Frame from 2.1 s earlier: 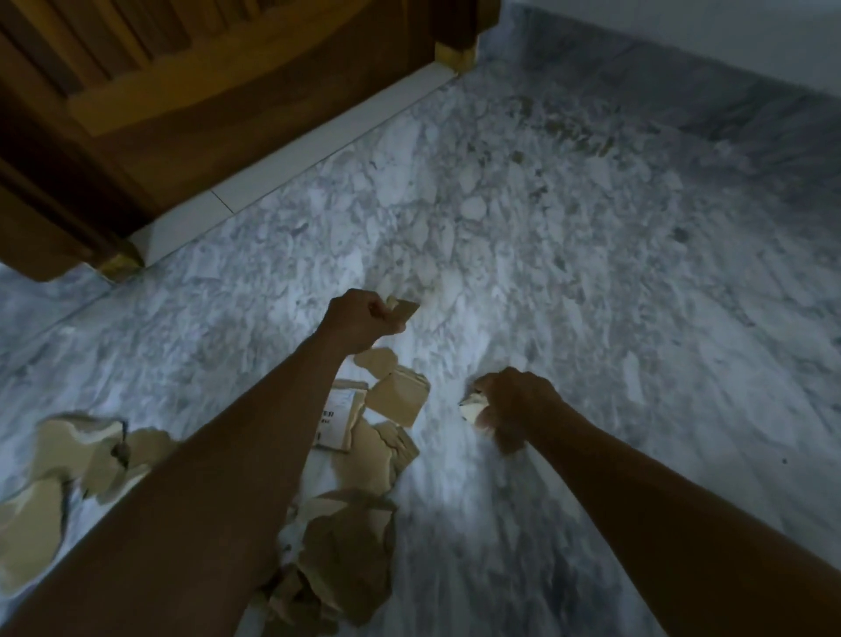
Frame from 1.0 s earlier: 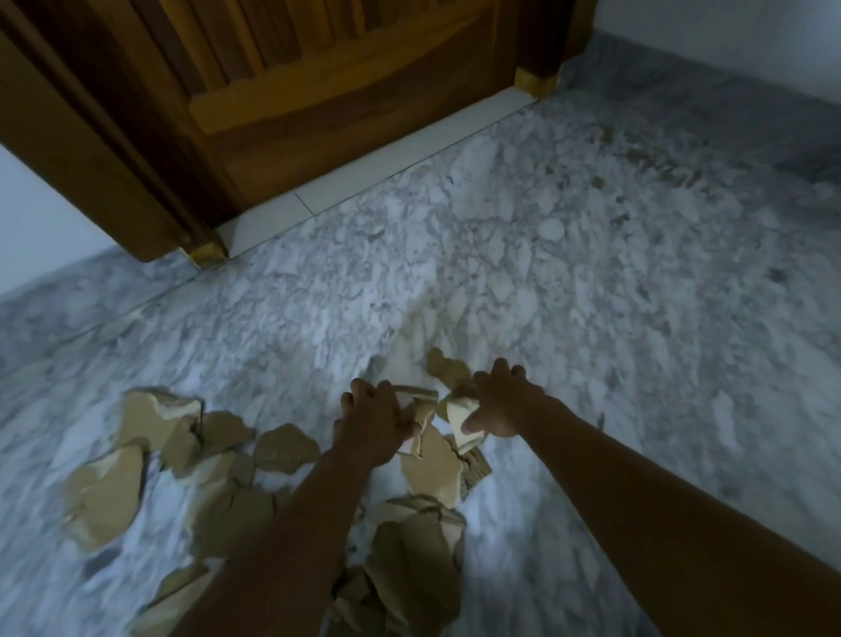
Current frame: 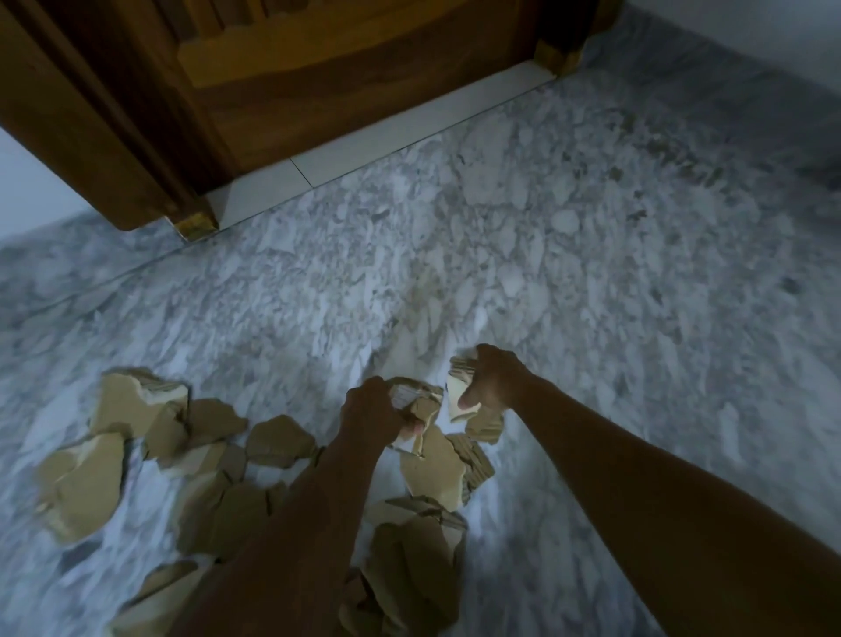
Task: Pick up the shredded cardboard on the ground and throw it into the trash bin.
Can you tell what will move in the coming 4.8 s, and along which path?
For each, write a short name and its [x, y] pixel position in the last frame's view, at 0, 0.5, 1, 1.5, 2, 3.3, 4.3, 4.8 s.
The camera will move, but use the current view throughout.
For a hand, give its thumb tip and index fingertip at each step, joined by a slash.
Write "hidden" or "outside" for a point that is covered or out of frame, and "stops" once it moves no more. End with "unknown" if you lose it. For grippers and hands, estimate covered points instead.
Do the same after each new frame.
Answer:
bunch of torn cardboard with white label: [417, 414] [418, 407] [437, 464] [443, 464] [444, 446] [369, 485] [292, 631] outside
bunch of torn brown and cream cardboard: [470, 398] [582, 407] [586, 468] [624, 491] [626, 538] [489, 525] [411, 582] [421, 605]
left hand: [421, 417]/[392, 392] [413, 413]/[387, 386] [440, 489]/[420, 445] [441, 469]/[411, 406] [452, 461]/[433, 432] [390, 502]/[361, 483] outside/[289, 617] outside
right hand: [458, 407]/[470, 358] [572, 413]/[583, 395] [576, 485]/[580, 450] [626, 500]/[632, 467] [630, 555]/[629, 520] [464, 537]/[475, 485] [415, 603]/[420, 518] outside/[432, 537]

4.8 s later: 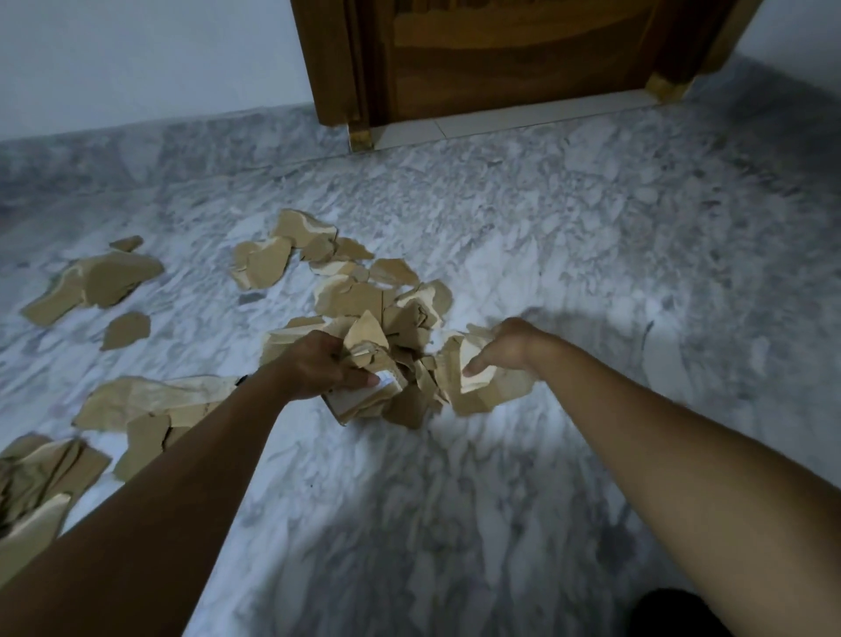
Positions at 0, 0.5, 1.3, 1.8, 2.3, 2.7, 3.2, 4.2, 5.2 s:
bunch of torn cardboard with white label: [368, 372] [378, 377] [467, 337] [485, 333] [389, 332] [371, 369] [357, 377] [389, 414] [351, 349]
bunch of torn brown and cream cardboard: [481, 372] [481, 361] [540, 342] [555, 349] [496, 354] [494, 359] [453, 389] [477, 373] [447, 379]
left hand: [376, 382]/[367, 367] [387, 391]/[378, 371] [446, 352]/[436, 336] [477, 355]/[471, 307] [404, 341]/[389, 337] [386, 385]/[358, 385] [374, 386]/[348, 382] [401, 430]/[391, 397] [366, 348]/[349, 331]
right hand: [463, 377]/[497, 342] [464, 364]/[501, 320] [544, 366]/[555, 338] [556, 363]/[570, 335] [478, 362]/[496, 346] [482, 370]/[492, 332] [439, 399]/[453, 351] [446, 366]/[461, 356] [431, 390]/[442, 358]

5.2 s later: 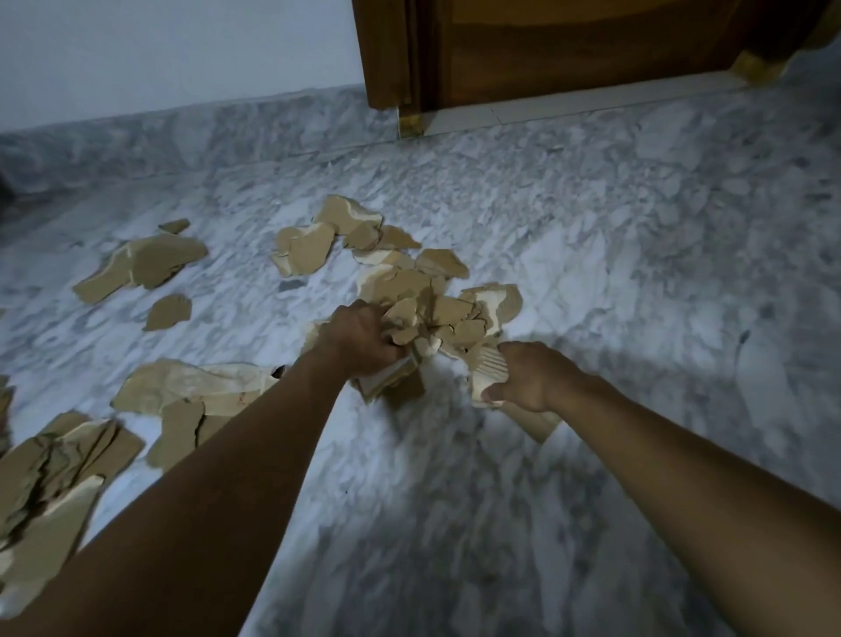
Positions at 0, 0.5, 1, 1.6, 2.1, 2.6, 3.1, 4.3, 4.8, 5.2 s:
bunch of torn cardboard with white label: [394, 344] [324, 329] [340, 351] [366, 350] [366, 351] [367, 351] [366, 356] hidden hidden hidden
bunch of torn brown and cream cardboard: [498, 384] [415, 377] [452, 364] [493, 346] [419, 300] [479, 266] [513, 312] hidden hidden hidden
left hand: [411, 344]/[392, 324] [328, 327]/[297, 302] [341, 364]/[330, 346] [373, 362]/[347, 315] [367, 363]/[352, 320] [365, 361]/[348, 322] [376, 357]/[359, 322] unknown
right hand: [480, 395]/[492, 360] [373, 388]/[415, 347] [417, 382]/[438, 330] [455, 348]/[478, 315] [397, 316]/[411, 284] [450, 274]/[487, 218] [478, 306]/[496, 290] unknown

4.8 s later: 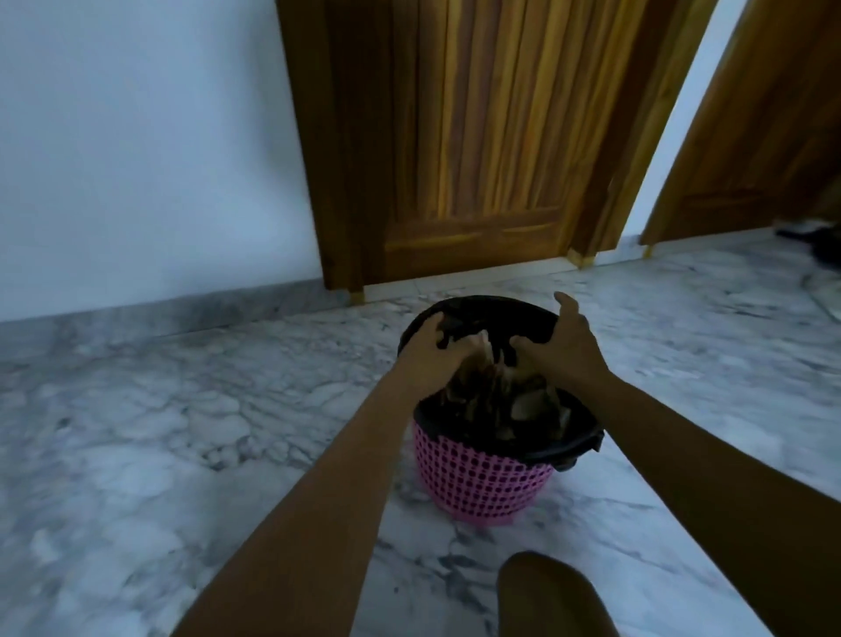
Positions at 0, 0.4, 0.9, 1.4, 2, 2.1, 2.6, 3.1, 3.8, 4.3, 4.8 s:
left hand: [478, 336]/[450, 313] [173, 371]/[188, 367] unknown
right hand: [507, 337]/[554, 294] [261, 393]/[267, 367] unknown

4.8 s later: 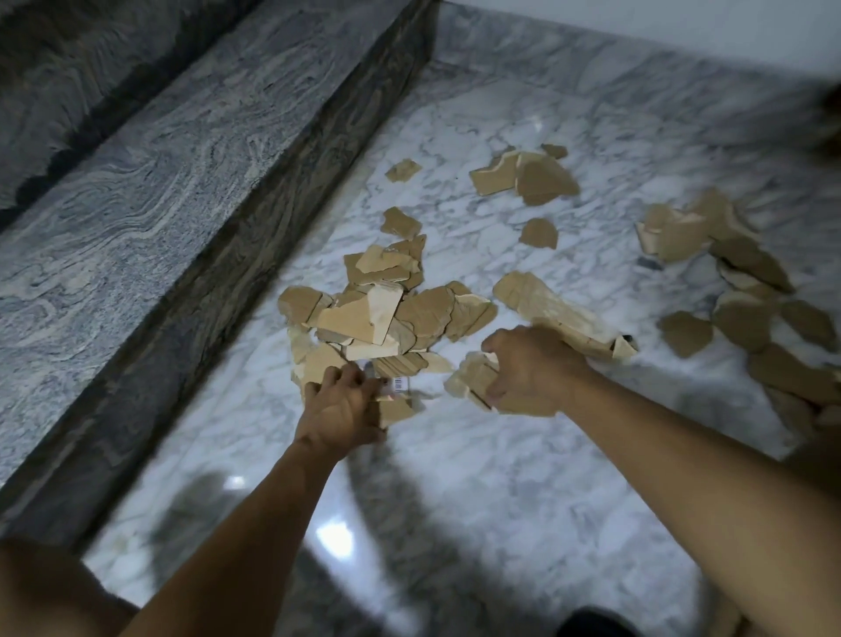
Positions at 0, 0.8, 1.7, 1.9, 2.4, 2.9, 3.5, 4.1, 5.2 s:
bunch of cardboard scraps with red-marked tape: [390, 410] [466, 414] [469, 435] [458, 442] [466, 443] [470, 447] [502, 448] [481, 443] [455, 446]
bunch of brown corrugated cardboard scraps: [486, 382] [526, 381] [520, 370] [523, 371] [496, 377] [492, 372] [497, 368] stops
left hand: [385, 434]/[380, 380] [443, 429]/[432, 418] [467, 453]/[438, 397] [440, 477]/[439, 385] [439, 464]/[452, 395] [449, 465]/[455, 418] [473, 469]/[486, 415] [457, 475]/[459, 413] [446, 468]/[435, 432]
right hand: [487, 400]/[484, 351] [529, 411]/[536, 387] [520, 392]/[549, 342] [519, 394]/[556, 342] [497, 379]/[502, 357] [498, 371]/[501, 356] [515, 368]/[511, 352] [516, 369]/[513, 352] [516, 376]/[515, 353]

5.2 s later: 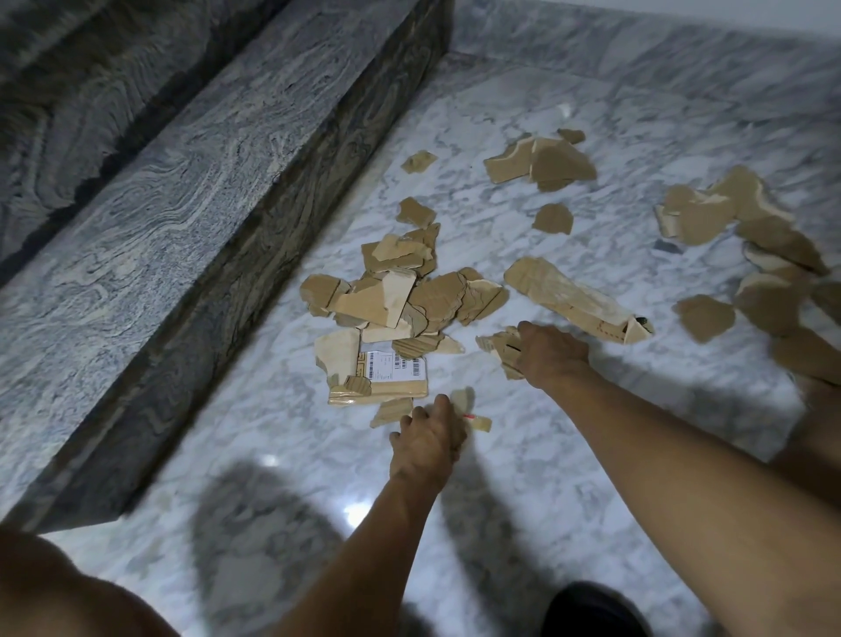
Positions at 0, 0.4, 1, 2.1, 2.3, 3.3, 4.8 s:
bunch of cardboard scraps with red-marked tape: [459, 420] [420, 383] [448, 427] [368, 358] [384, 381] [368, 385] [372, 279]
bunch of brown corrugated cardboard scraps: [509, 351] [508, 349] [508, 349] [507, 350] [508, 356] [457, 402] [348, 420]
flat cardboard piece with barcode label: [384, 374] [384, 374] [384, 374] [384, 374] [384, 374] [390, 369] [353, 242]
left hand: [453, 444]/[443, 410] [426, 402]/[414, 389] [440, 459]/[435, 412] [373, 376]/[363, 360] [384, 408]/[375, 352] [358, 413]/[353, 390] [364, 303]/[341, 268]
right hand: [524, 358]/[525, 337] [524, 358]/[526, 336] [526, 355]/[526, 335] [525, 350]/[525, 336] [523, 355]/[520, 338] [468, 411]/[466, 386] [359, 429]/[348, 403]

